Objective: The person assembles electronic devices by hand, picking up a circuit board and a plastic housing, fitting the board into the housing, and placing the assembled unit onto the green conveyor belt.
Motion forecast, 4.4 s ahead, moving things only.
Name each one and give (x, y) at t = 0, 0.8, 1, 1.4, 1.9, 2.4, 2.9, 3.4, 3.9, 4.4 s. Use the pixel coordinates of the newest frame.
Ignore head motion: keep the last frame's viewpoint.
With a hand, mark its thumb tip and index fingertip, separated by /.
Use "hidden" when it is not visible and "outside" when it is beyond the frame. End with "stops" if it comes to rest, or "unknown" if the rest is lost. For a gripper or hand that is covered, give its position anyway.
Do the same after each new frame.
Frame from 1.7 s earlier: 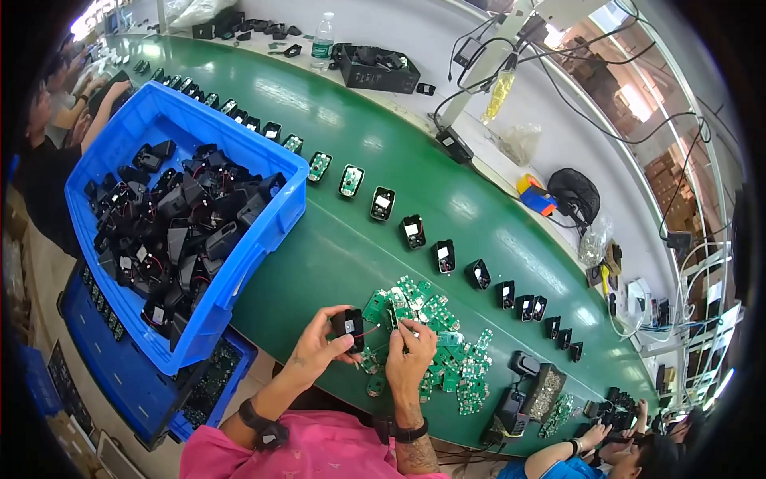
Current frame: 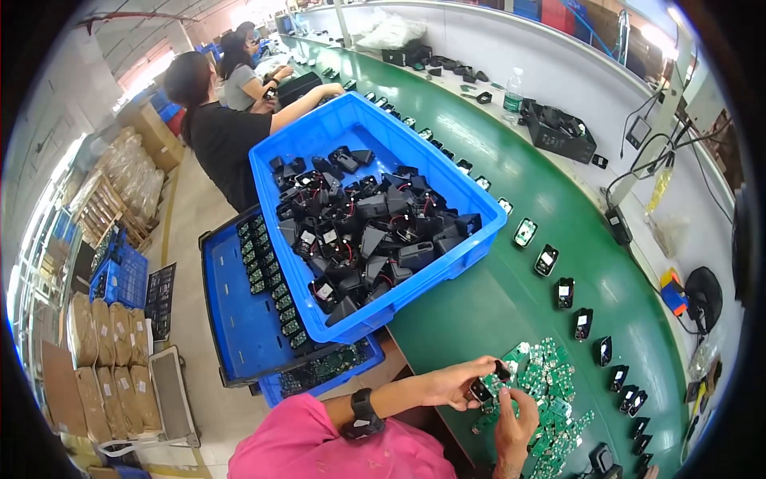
black plastic housing: (488, 382) (493, 372) (494, 374) (485, 370) (486, 387) (485, 396) (469, 380) (476, 389) (488, 392) (489, 397)
green circuit board: (494, 386) (490, 378) (492, 381) (484, 379) (480, 395) (481, 403) (473, 389) (481, 401) stops
left hand: (493, 370)/(506, 367) (481, 381)/(500, 354) (480, 383)/(500, 357) (478, 381)/(490, 354) (470, 398)/(497, 370) (465, 406)/(495, 382) (460, 402)/(474, 369) (463, 410)/(488, 382) (479, 394)/(500, 368) (478, 394)/(504, 363)
right hand: (506, 401)/(504, 390) (499, 388)/(496, 379) (502, 388)/(498, 379) (491, 393)/(494, 389) (480, 409)/(482, 408) (480, 415)/(481, 415) (487, 401)/(488, 399) (485, 406)/(476, 414) (481, 408)/(477, 412) (482, 409)/(472, 417)

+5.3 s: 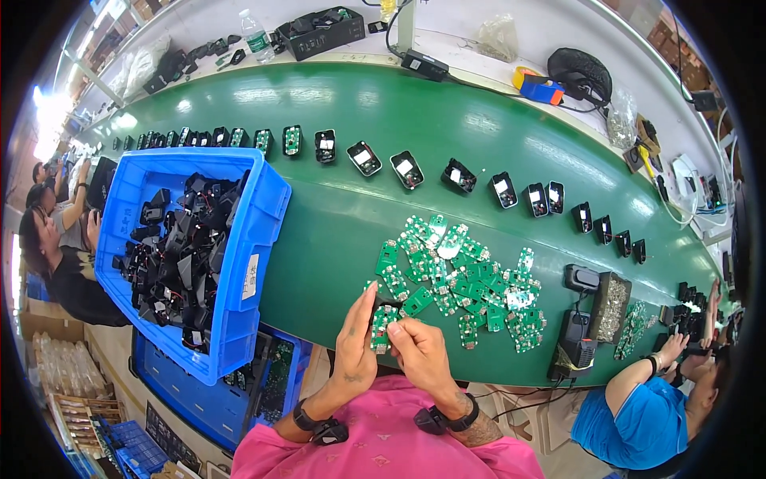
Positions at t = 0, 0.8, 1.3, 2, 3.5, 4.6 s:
black plastic housing: (385, 323) (379, 321) (384, 320) (378, 302) (407, 250) (316, 153)
green circuit board: (383, 328) (379, 322) (384, 320) (378, 302) (406, 252) (317, 151)
black plastic housing: (364, 158) (364, 158) (364, 158) (364, 158) (364, 158) (292, 282)
black plastic housing: (407, 169) (407, 169) (407, 169) (407, 169) (407, 169) (379, 166)
left hand: (371, 327)/(365, 286) (369, 328)/(363, 296) (375, 323)/(379, 297) (376, 301)/(387, 307) (404, 237)/(399, 208) (347, 297)/(308, 263)
right hand: (392, 326)/(392, 345) (388, 323)/(398, 335) (392, 320)/(393, 299) (395, 292)/(389, 286) (418, 282)/(435, 228) (399, 190)/(382, 145)

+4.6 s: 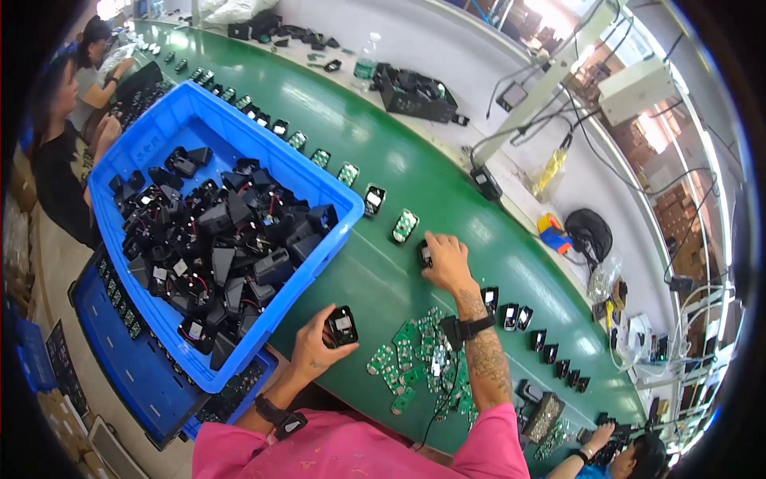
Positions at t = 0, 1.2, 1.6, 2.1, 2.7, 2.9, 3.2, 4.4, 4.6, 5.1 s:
black plastic housing: (341, 327) (354, 355) (374, 357) (379, 358) (385, 360) (401, 362) (395, 358) (415, 367) stops
green circuit board: hidden (400, 355) (383, 374) (393, 371) (385, 368) hidden hidden (413, 379) stops
black plastic housing: (427, 254) (423, 237) stops
left hand: (353, 347)/(332, 305) (358, 367)/(357, 364) (373, 374)/(376, 365) (388, 388)/(384, 342) (376, 372)/(383, 345) (394, 378)/(397, 347) (392, 372)/(395, 340) (403, 386)/(416, 345) stops
right hand: (422, 275)/(428, 233) (407, 357)/(410, 350) (391, 376)/(389, 366) (397, 377)/(404, 364) (392, 375)/(406, 365) (398, 373)/(401, 363) (396, 369)/(396, 366) (413, 393)/(415, 393) (412, 392)/(415, 391) (409, 389)/(408, 388)

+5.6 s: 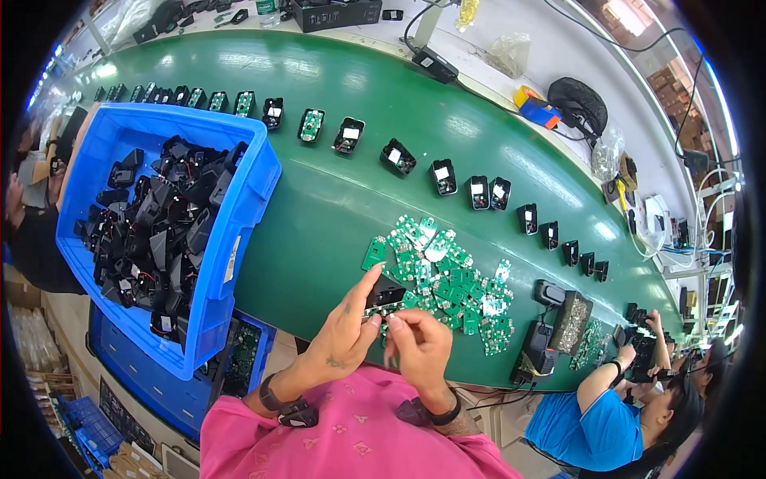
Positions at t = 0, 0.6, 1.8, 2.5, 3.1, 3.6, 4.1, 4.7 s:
black plastic housing: (384, 293) (381, 296) (364, 284) (381, 283) (381, 282) (380, 281) (381, 285) (380, 275)
green circuit board: (383, 310) (379, 310) (359, 297) (376, 298) (380, 285) (380, 281) (381, 285) (380, 275)
left hand: (374, 319)/(373, 266) (368, 319)/(371, 267) (363, 310)/(358, 262) (367, 295)/(378, 267) (374, 294)/(377, 260) (372, 284)/(374, 258) (370, 289)/(374, 267) (372, 278)/(373, 258)
right hand: (393, 320)/(390, 319) (383, 323)/(385, 322) (369, 315)/(371, 310) (385, 309)/(385, 315) (389, 294)/(393, 307) (385, 291)/(390, 307) (390, 289)/(391, 270) (388, 272)/(385, 258)

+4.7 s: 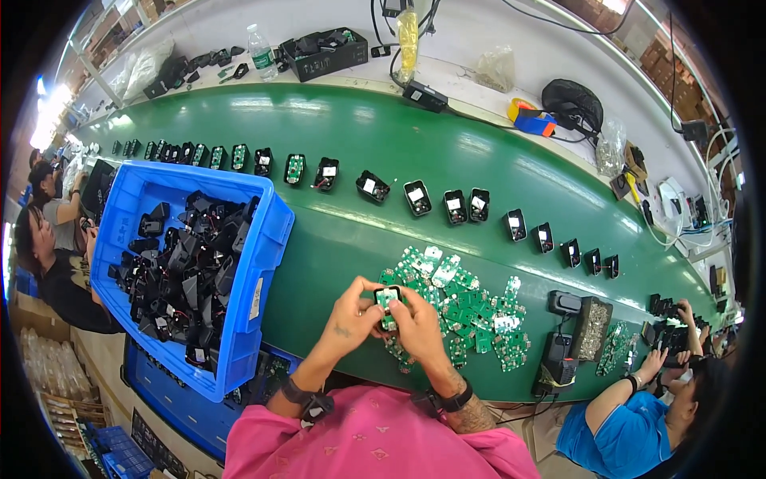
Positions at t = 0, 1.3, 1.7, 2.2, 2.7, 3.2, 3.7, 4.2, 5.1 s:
black plastic housing: (388, 304) (391, 314) (398, 304) (393, 303) (394, 288) (396, 231) (360, 174) (338, 167) (338, 167)
green circuit board: (388, 304) (391, 314) (398, 302) (393, 302) (392, 286) (394, 230) (358, 173) (338, 165) (338, 165)
black plastic housing: (372, 187) (372, 187) (372, 187) (372, 187) (372, 187) (362, 189) (335, 302) (362, 336) (369, 326)
left hand: (381, 307)/(381, 289) (385, 310)/(397, 293) (389, 290)/(394, 310) (390, 313)/(402, 278) (393, 297)/(402, 263) (373, 201)/(342, 173) (349, 315)/(327, 280) (371, 358)/(376, 336) (369, 332)/(372, 336)
right hand: (394, 301)/(392, 288) (400, 309)/(390, 304) (417, 295)/(406, 316) (395, 329)/(401, 284) (396, 317)/(413, 265) (409, 255)/(426, 206) (367, 195)/(377, 158) (375, 344)/(379, 331) (416, 299)/(416, 295)

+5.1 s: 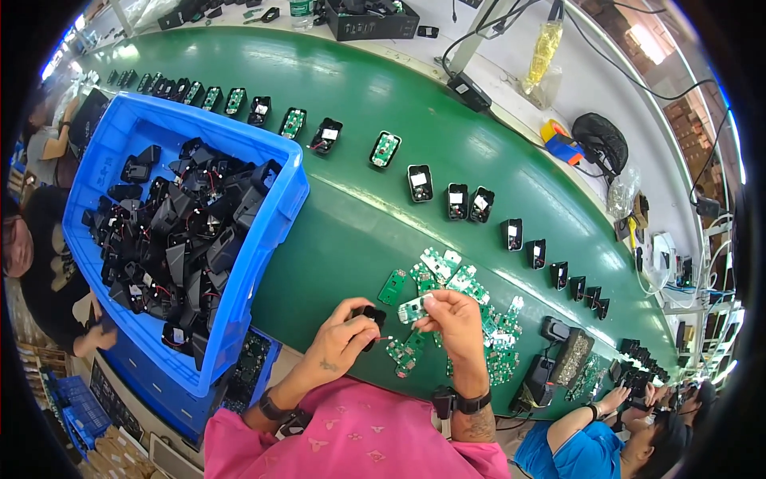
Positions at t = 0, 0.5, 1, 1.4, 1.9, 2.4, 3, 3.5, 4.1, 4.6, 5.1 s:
black plastic housing: (367, 321) (385, 318) (385, 317) (389, 322) (401, 331) (387, 323) (402, 324) (400, 320) (414, 334) (400, 331) (395, 330)
green circuit board: (414, 310) (404, 334) (397, 337) (395, 338) (407, 325) (387, 327) (393, 332) (397, 333) (421, 337) hidden hidden
left hand: (372, 331)/(373, 334) (387, 335)/(391, 332) (385, 331)/(388, 329) (387, 335)/(390, 320) (399, 353)/(400, 301) (382, 335)/(382, 293) (392, 338)/(397, 299) (389, 341)/(394, 289) (391, 353)/(409, 303) (383, 352)/(405, 303) (385, 349)/(400, 301)
right hand: (422, 303)/(422, 297) (419, 321)/(411, 323) (416, 326)/(409, 328) (412, 329)/(406, 330) (417, 322)/(418, 324) (404, 330)/(408, 321) (398, 334)/(393, 326) (410, 345)/(412, 343) (410, 358)/(414, 355) (407, 348)/(408, 348) (404, 341)/(403, 341)

